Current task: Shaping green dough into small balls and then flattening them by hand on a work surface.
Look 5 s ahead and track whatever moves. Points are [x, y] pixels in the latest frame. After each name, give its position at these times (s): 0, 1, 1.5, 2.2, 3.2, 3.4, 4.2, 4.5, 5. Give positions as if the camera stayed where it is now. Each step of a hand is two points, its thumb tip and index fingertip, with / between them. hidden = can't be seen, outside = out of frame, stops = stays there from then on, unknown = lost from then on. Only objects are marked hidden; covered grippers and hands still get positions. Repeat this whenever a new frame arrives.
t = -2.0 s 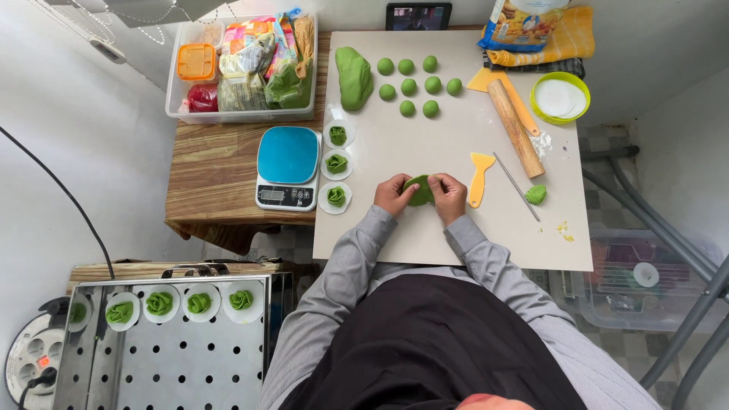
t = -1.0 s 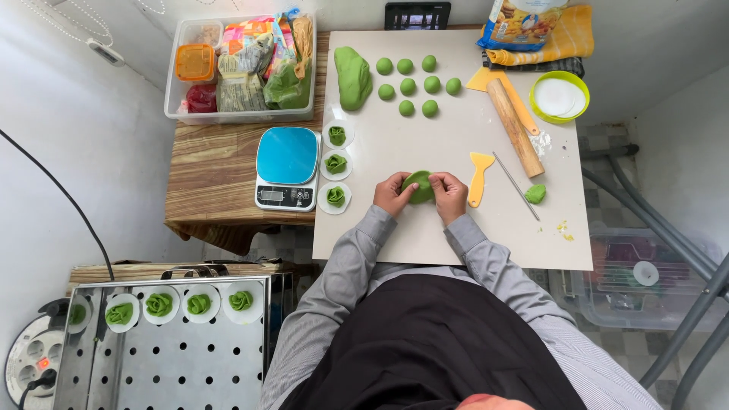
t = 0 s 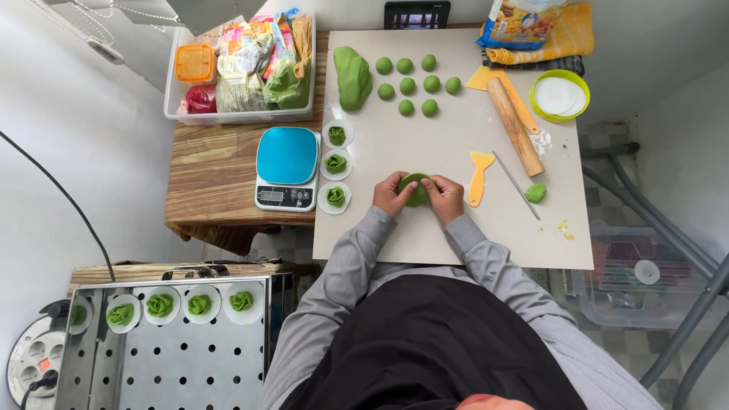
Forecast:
right hand: [424, 179]/[423, 185] [431, 176]/[426, 179] [427, 177]/[423, 182] [430, 176]/[428, 181] [420, 179]/[419, 184] [418, 181]/[418, 183] [422, 181]/[428, 170] stops

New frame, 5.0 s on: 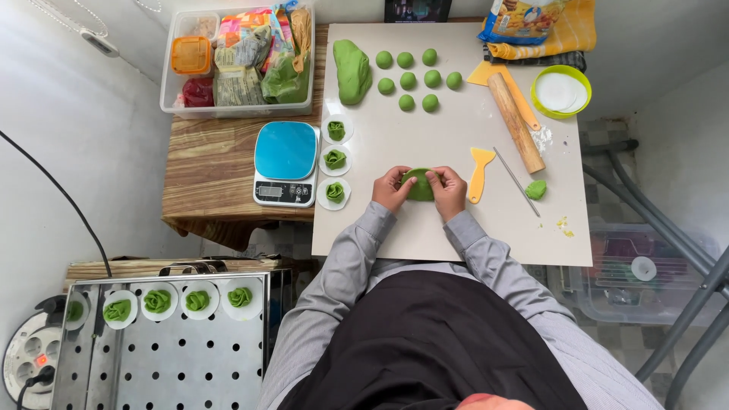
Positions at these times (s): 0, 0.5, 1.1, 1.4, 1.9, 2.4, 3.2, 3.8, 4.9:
left hand: [413, 179]/[411, 171] [410, 176]/[410, 171] [410, 176]/[411, 174] [414, 179]/[414, 176] [415, 181]/[411, 172] [411, 182]/[401, 159] [397, 177]/[398, 178] [398, 44]/[390, 61] [421, 217]/[404, 178]
right hand: [428, 172]/[429, 171] [421, 173]/[421, 173] [420, 174]/[420, 173] [428, 172]/[430, 173] [427, 172]/[428, 172] [430, 170]/[433, 162] [439, 163]/[439, 173] [450, 73]/[458, 57] [418, 206]/[420, 186]

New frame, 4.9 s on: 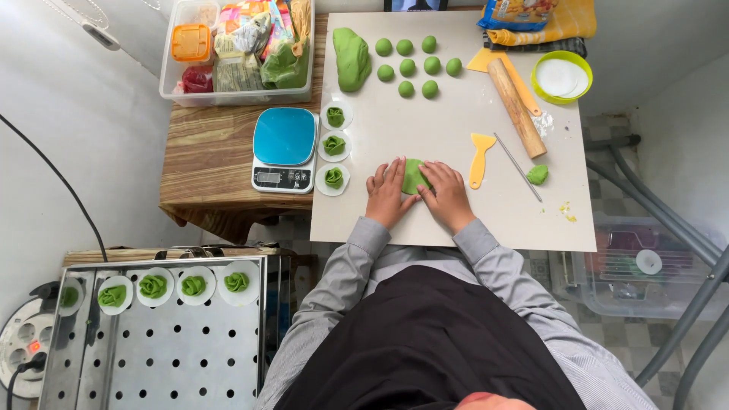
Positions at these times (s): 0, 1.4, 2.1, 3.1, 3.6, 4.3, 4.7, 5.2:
left hand: [420, 198]/[403, 158] [423, 196]/[406, 155] [422, 194]/[411, 160] [424, 197]/[412, 159] [393, 179]/[387, 156] [410, 188]/[401, 157] stops
right hand: [417, 186]/[419, 166] [418, 185]/[417, 163] [421, 183]/[418, 162] [421, 181]/[422, 158] [443, 167]/[451, 147] [424, 178]/[429, 163] stops

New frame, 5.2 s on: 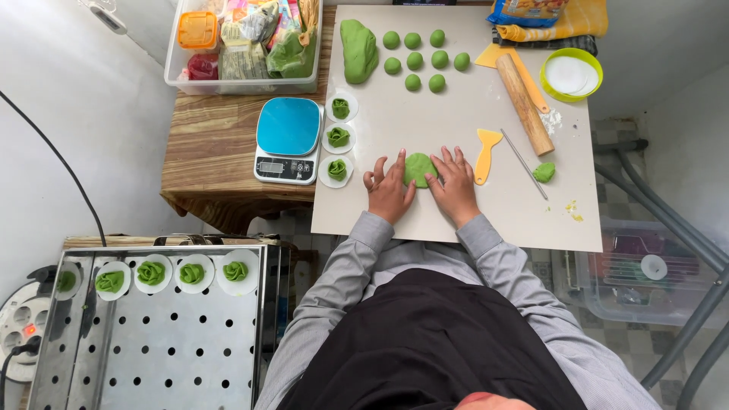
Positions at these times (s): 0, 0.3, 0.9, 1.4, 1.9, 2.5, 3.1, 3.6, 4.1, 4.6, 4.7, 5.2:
left hand: [412, 182]/[403, 151] [416, 184]/[408, 152] [422, 189]/[413, 155] [419, 193]/[419, 158] [419, 194]/[415, 155] [412, 189]/[404, 152] [406, 186]/[399, 153] [406, 183]/[406, 156] [409, 183]/[409, 173] [408, 182]/[408, 175] [402, 182]/[404, 170] [377, 173]/[385, 156]
right hand: [426, 174]/[432, 158] [425, 175]/[432, 158] [422, 178]/[427, 158] [416, 180]/[419, 158] [416, 180]/[423, 156] [419, 180]/[431, 161] [429, 175]/[433, 165] [429, 176]/[431, 175] [419, 183]/[418, 179] [414, 188]/[414, 185] [414, 188]/[414, 185] [408, 188]/[404, 177]

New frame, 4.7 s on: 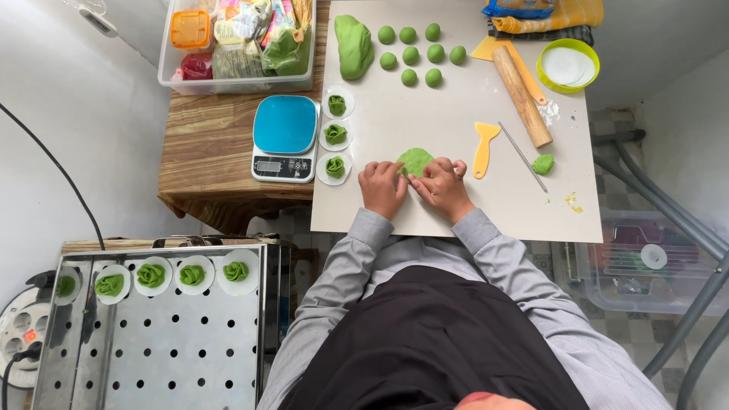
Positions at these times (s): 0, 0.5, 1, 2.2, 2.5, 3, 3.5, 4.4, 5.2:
left hand: [400, 178]/[402, 166] [375, 169]/[383, 151] [355, 157]/[369, 142] [346, 154]/[374, 140] [350, 153]/[376, 141] [355, 154]/[381, 140] stops
right hand: [412, 184]/[412, 181] [407, 184]/[403, 173] [399, 187]/[399, 167] [396, 183]/[405, 156] [396, 182]/[409, 154] [396, 182]/[412, 151] [397, 182]/[410, 152] [397, 184]/[402, 158] [395, 179]/[413, 151]

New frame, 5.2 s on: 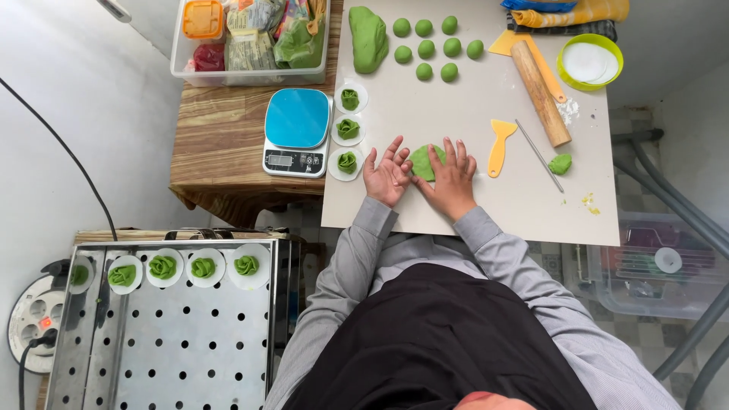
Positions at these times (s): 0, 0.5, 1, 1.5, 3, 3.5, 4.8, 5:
right hand: [412, 177]/[430, 149] [411, 176]/[434, 147] [407, 185]/[427, 148] [405, 192]/[417, 153] [409, 185]/[410, 175] [414, 180]/[413, 173] [414, 179]/[417, 157] [415, 176]/[421, 156]

